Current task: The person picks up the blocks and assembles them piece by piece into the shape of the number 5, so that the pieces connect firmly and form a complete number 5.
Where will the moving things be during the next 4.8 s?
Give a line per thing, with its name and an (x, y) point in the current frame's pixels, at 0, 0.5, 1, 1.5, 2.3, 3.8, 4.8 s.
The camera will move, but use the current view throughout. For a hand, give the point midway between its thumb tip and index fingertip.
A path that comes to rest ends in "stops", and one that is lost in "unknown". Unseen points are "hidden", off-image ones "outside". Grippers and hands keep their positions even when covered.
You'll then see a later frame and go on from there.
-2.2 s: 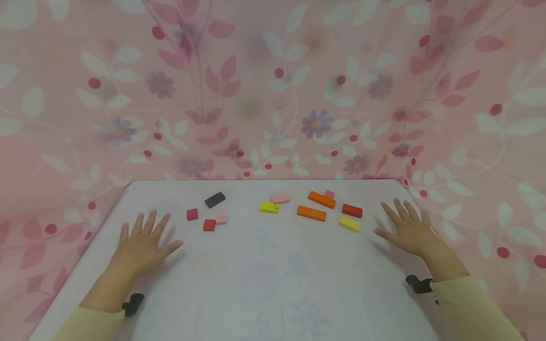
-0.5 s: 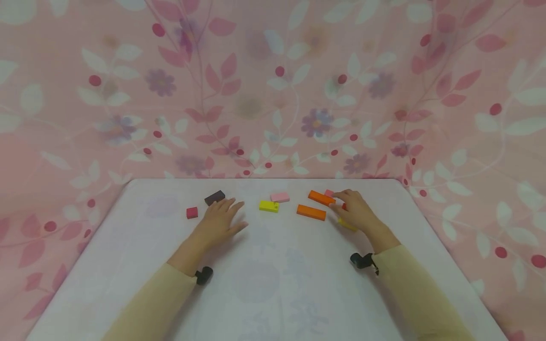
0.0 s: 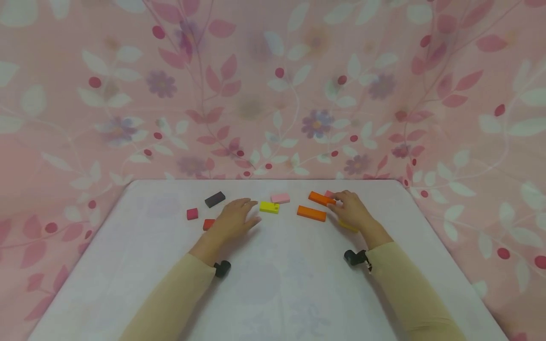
light pink rectangular block: (281, 198) (281, 198) (281, 198) (282, 198) (278, 199) (267, 197) (265, 198)
long orange block: (322, 199) (322, 199) (321, 199) (321, 199) (316, 202) (290, 199) (288, 200)
left hand: (256, 212) (272, 204) (276, 198) (277, 196) (271, 203) (262, 200) (264, 198)
right hand: (327, 203) (326, 204) (327, 204) (329, 204) (325, 206) (298, 201) (296, 200)

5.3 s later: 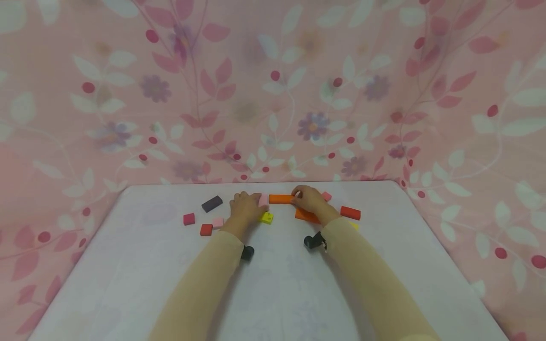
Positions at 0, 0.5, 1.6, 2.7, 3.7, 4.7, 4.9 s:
right hand: (290, 199) (289, 198) (290, 197) (290, 196) (290, 195) (321, 193) (324, 195)

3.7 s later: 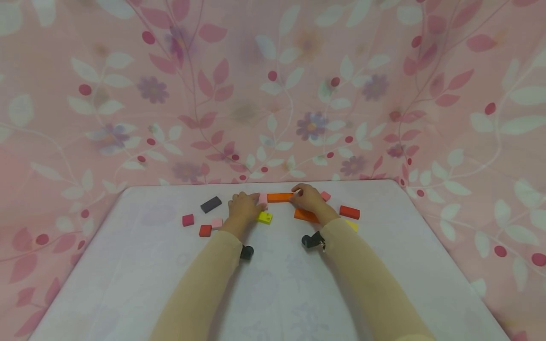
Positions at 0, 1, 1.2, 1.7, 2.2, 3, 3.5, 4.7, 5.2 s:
small pink square block: (325, 196) (325, 196) (325, 196) (323, 196) (318, 196) (303, 196) (300, 196) stops
right hand: (289, 195) (320, 193) (323, 194) (326, 197) (318, 197) (303, 196) (299, 196) stops

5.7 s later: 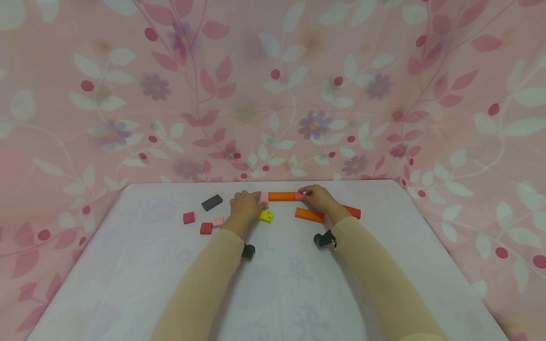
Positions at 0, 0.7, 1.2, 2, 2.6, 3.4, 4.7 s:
long orange block: (310, 215) (310, 215) (310, 215) (309, 215) (309, 215) (300, 219) (289, 221)
left hand: (262, 199) (260, 199) (259, 205) (259, 216) (260, 217) stops
right hand: (297, 195) (299, 195) (302, 202) (303, 210) (303, 214) (295, 218) (285, 219)

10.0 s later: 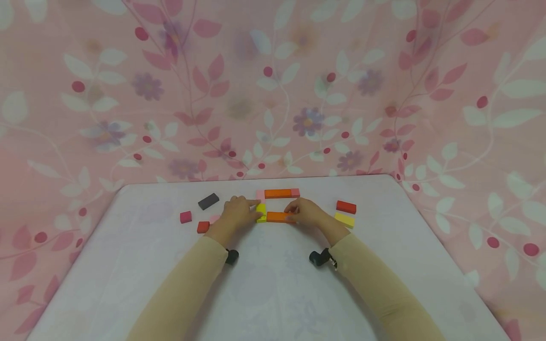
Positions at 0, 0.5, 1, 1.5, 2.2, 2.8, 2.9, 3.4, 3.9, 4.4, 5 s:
right hand: (283, 218) (283, 218) (283, 218) (293, 205) (304, 209) (296, 216) (293, 217) (289, 218) stops

